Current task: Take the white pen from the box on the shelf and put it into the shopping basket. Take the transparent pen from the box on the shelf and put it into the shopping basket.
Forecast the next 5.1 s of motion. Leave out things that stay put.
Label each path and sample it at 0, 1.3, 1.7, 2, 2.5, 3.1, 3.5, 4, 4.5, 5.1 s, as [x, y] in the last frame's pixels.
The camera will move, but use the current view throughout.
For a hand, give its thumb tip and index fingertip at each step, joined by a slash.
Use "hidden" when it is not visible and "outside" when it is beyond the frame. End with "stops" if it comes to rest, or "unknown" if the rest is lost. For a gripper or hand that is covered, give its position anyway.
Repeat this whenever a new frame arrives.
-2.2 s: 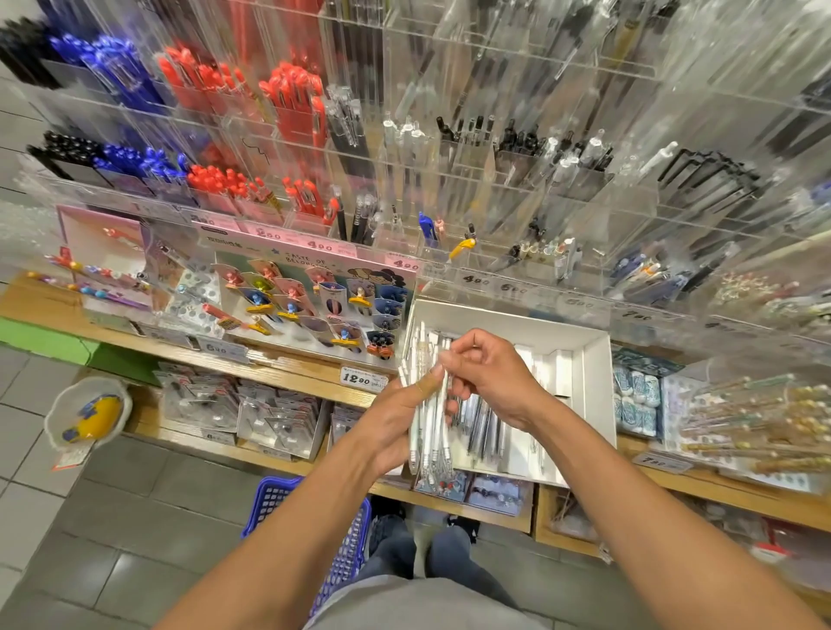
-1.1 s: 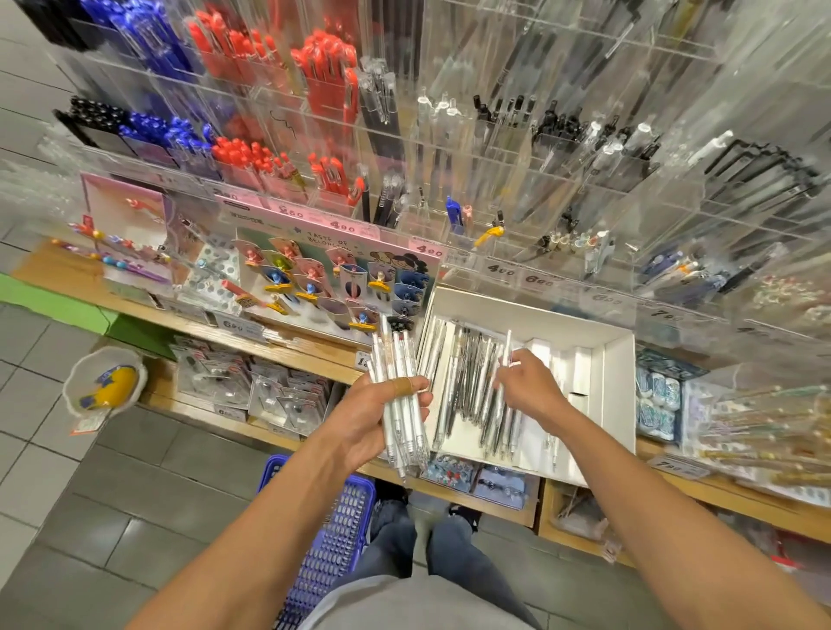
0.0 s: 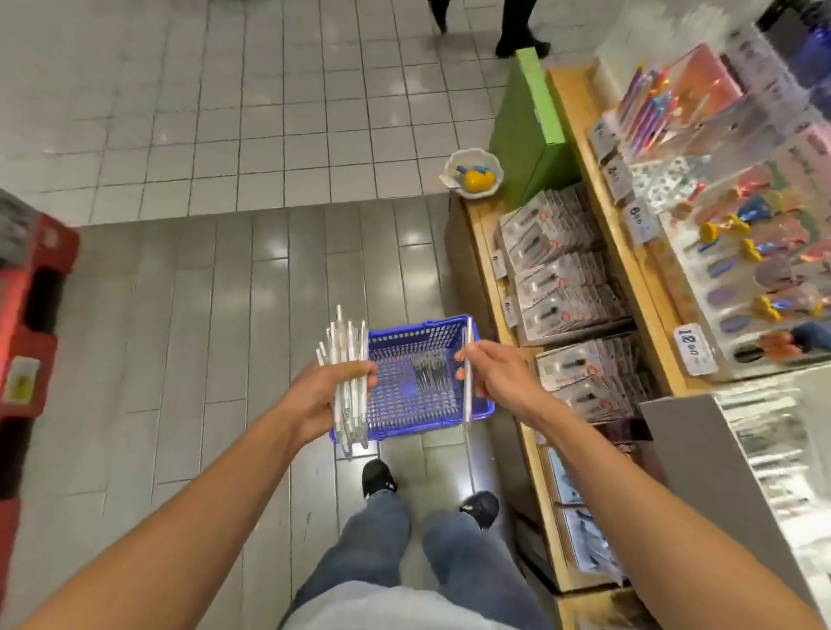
white pen: [467, 374] [376, 381] [376, 379] [376, 380] hidden hidden hidden hidden hidden hidden
left hand: [373, 374]/[377, 370] [367, 379]/[352, 373] [363, 378]/[352, 372] [354, 383]/[359, 386] [342, 358]/[353, 362] [520, 330]/[536, 351] [744, 392]/[751, 410] outside [826, 420]/outside [817, 432]/[821, 449]
right hand: [468, 348]/[458, 363] [379, 384]/[381, 372] [382, 387]/[381, 374] [390, 391]/[388, 386] [425, 350]/[406, 360] [670, 405]/[627, 395] outside [827, 525]/outside [799, 504]/[805, 506] [803, 499]/[787, 504]

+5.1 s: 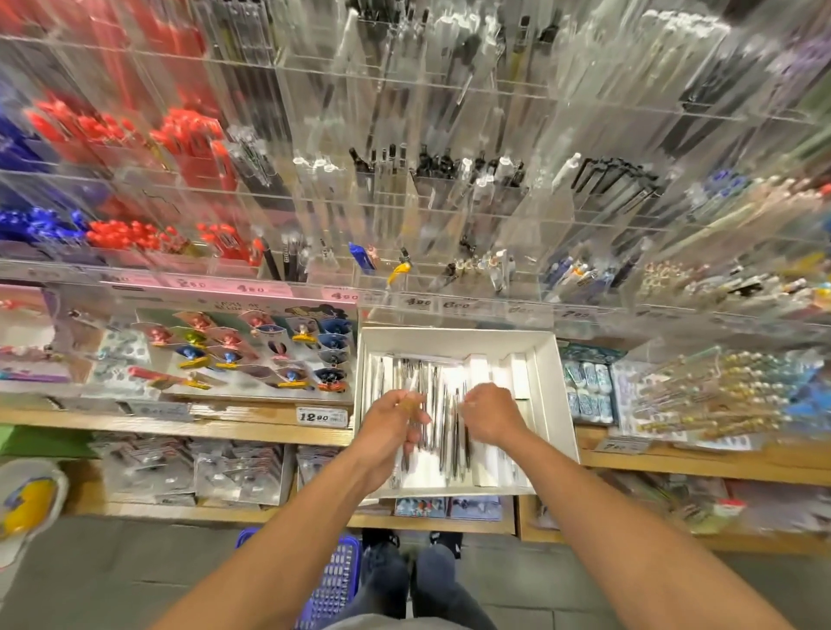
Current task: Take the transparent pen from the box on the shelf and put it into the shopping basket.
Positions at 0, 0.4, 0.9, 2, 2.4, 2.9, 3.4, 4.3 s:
second bunch of white pens: hidden hidden [405, 432] [392, 436] [400, 440] [379, 441] [378, 445] [354, 452]
left hand: [411, 399]/[426, 400] [396, 404]/[411, 401] [405, 394]/[412, 400] [417, 402]/[406, 403] [416, 401]/[412, 423] [394, 410]/[397, 407] [406, 400]/[397, 407] [364, 414]/[367, 415]
right hand: [464, 402]/[465, 413] [474, 444]/[462, 443] [428, 406]/[437, 423] [439, 390]/[446, 385] [427, 377]/[431, 382] [444, 414]/[440, 420] [421, 413]/[422, 406] [432, 408]/[433, 414]

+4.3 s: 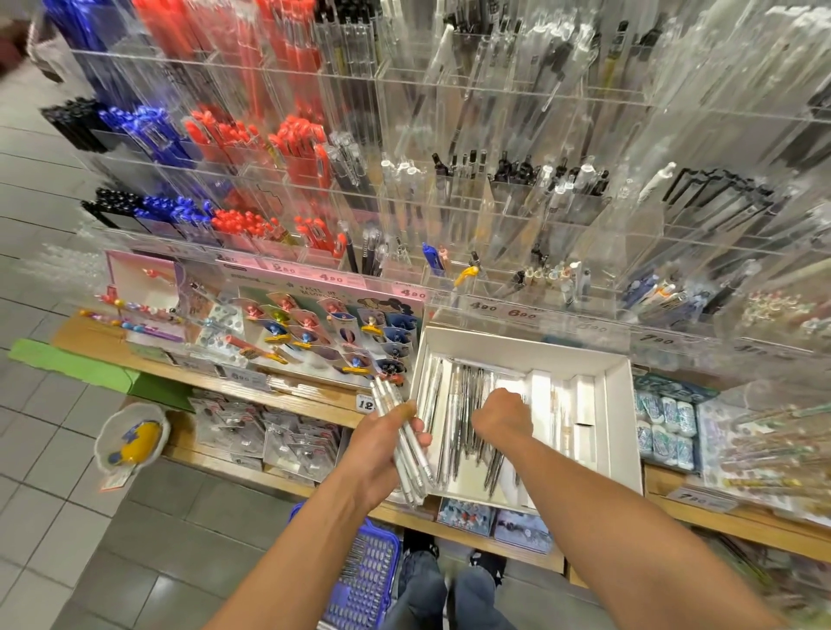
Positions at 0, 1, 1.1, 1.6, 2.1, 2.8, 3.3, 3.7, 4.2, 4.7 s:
second bunch of white pens: [403, 442] [382, 439] [381, 442] [379, 441] [370, 445] [360, 449] [388, 435] [401, 428] [389, 434] [414, 436]
white pen: hidden hidden hidden hidden hidden [430, 429] [410, 407] hidden hidden hidden
white pen: hidden hidden hidden hidden hidden hidden hidden hidden [482, 367] [439, 429]
left hand: [416, 407]/[419, 409] [395, 400]/[402, 409] [391, 399]/[397, 409] [396, 401]/[403, 407] [389, 403]/[393, 410] [371, 412]/[379, 415] [407, 396]/[411, 400] [422, 404]/[419, 404] [414, 415]/[406, 412] [437, 401]/[449, 419]
right hand: [486, 417]/[486, 424] [421, 380]/[432, 386] [422, 380]/[430, 391] [419, 383]/[419, 391] [418, 384]/[417, 396] [430, 392]/[429, 392] [404, 410]/[413, 406] [472, 371]/[466, 373] [492, 373]/[498, 363] [432, 412]/[439, 401]

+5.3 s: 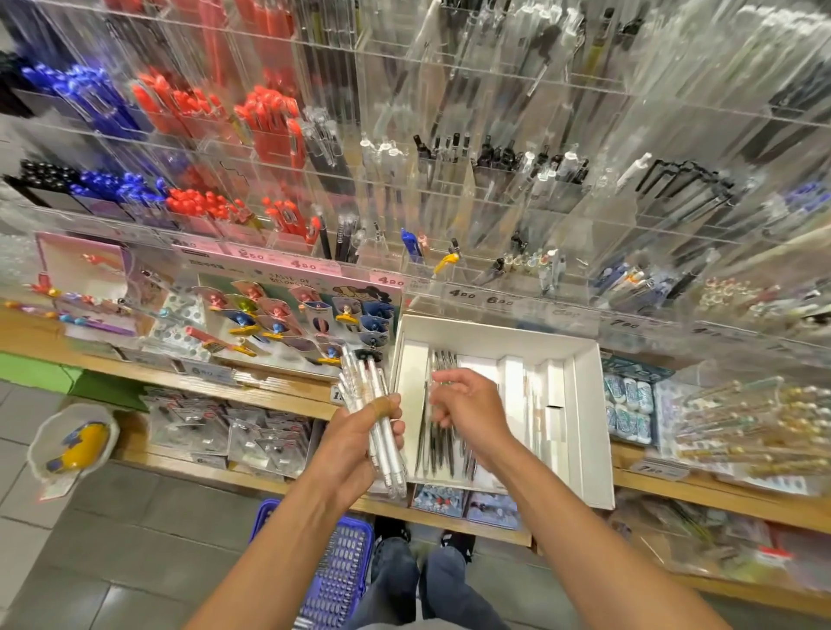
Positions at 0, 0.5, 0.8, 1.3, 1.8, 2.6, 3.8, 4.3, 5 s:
second bunch of white pens: [377, 422] [363, 427] [379, 424] [394, 418] [374, 434] [428, 439] [430, 429] [438, 430] [428, 423]
left hand: [403, 403]/[399, 400] [390, 406]/[388, 403] [410, 409]/[404, 403] [434, 426]/[414, 404] [406, 434]/[393, 416] [478, 443]/[452, 420] [471, 419]/[431, 402] [484, 435]/[465, 421] [471, 429]/[448, 410]
right hand: [433, 390]/[432, 375] [431, 394]/[432, 386] [453, 367]/[451, 365] [431, 334]/[430, 331] [438, 378]/[442, 386] [440, 411]/[442, 427] [487, 363]/[489, 360] [495, 345]/[490, 340] [538, 419]/[530, 401]

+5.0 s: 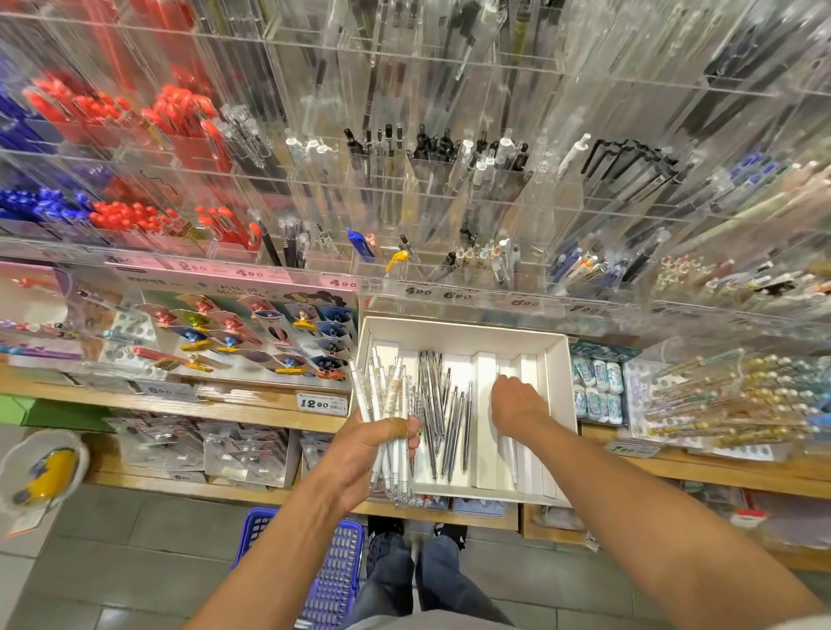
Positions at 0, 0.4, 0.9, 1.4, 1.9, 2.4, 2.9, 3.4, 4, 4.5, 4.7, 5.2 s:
second bunch of white pens: [388, 429] [397, 435] [410, 434] [389, 430] [376, 430] [366, 434] [363, 441] [375, 490] outside outside outside outside
white pen: [510, 442] [510, 413] [426, 423] hidden hidden hidden hidden hidden hidden hidden hidden hidden
white pen: hidden hidden hidden [527, 452] [506, 441] [505, 440] [503, 399] [494, 415] [370, 538] outside outside outside
left hand: [426, 433]/[413, 411] [434, 429]/[408, 407] [450, 430]/[440, 402] [426, 442]/[413, 416] [412, 443]/[404, 421] [409, 438]/[388, 412] [411, 436]/[383, 412] [412, 450]/[402, 430] outside/[307, 625] outside outside outside
right hand: [510, 409]/[502, 391] [497, 377]/[499, 379] [414, 372]/[420, 366] [507, 401]/[504, 398] [496, 384]/[494, 387] [498, 391]/[497, 388] [508, 377]/[505, 385] [484, 380]/[478, 383] [347, 507]/[336, 503] outside outside outside

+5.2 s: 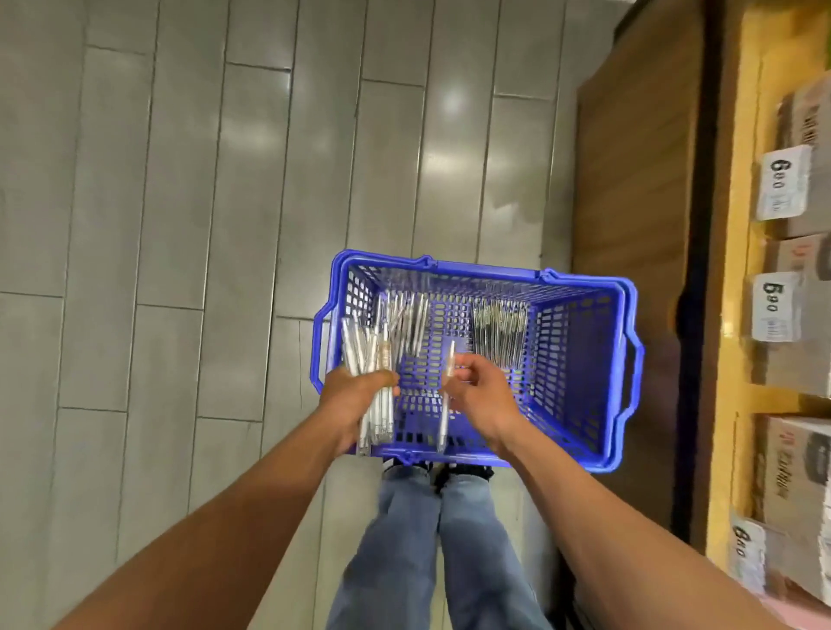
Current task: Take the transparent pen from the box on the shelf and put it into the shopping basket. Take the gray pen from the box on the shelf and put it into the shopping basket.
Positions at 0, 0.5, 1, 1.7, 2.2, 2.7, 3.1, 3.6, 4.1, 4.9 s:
second bunch of white pens: [371, 383] [390, 321] [396, 317] [405, 322] [405, 322] [405, 322] [405, 322] hidden hidden hidden
white pen: [447, 396] [408, 343] [420, 327] [423, 327] hidden hidden hidden hidden hidden hidden
left hand: [404, 375]/[372, 369] [399, 330]/[385, 326] [404, 335]/[375, 316] [403, 348]/[397, 354] [393, 342]/[405, 349] [470, 367]/[511, 387] unknown
right hand: [448, 382]/[448, 365] [410, 332]/[410, 321] [426, 337]/[428, 321] [430, 353]/[434, 343] [475, 318]/[452, 328] [771, 415]/[692, 436] unknown

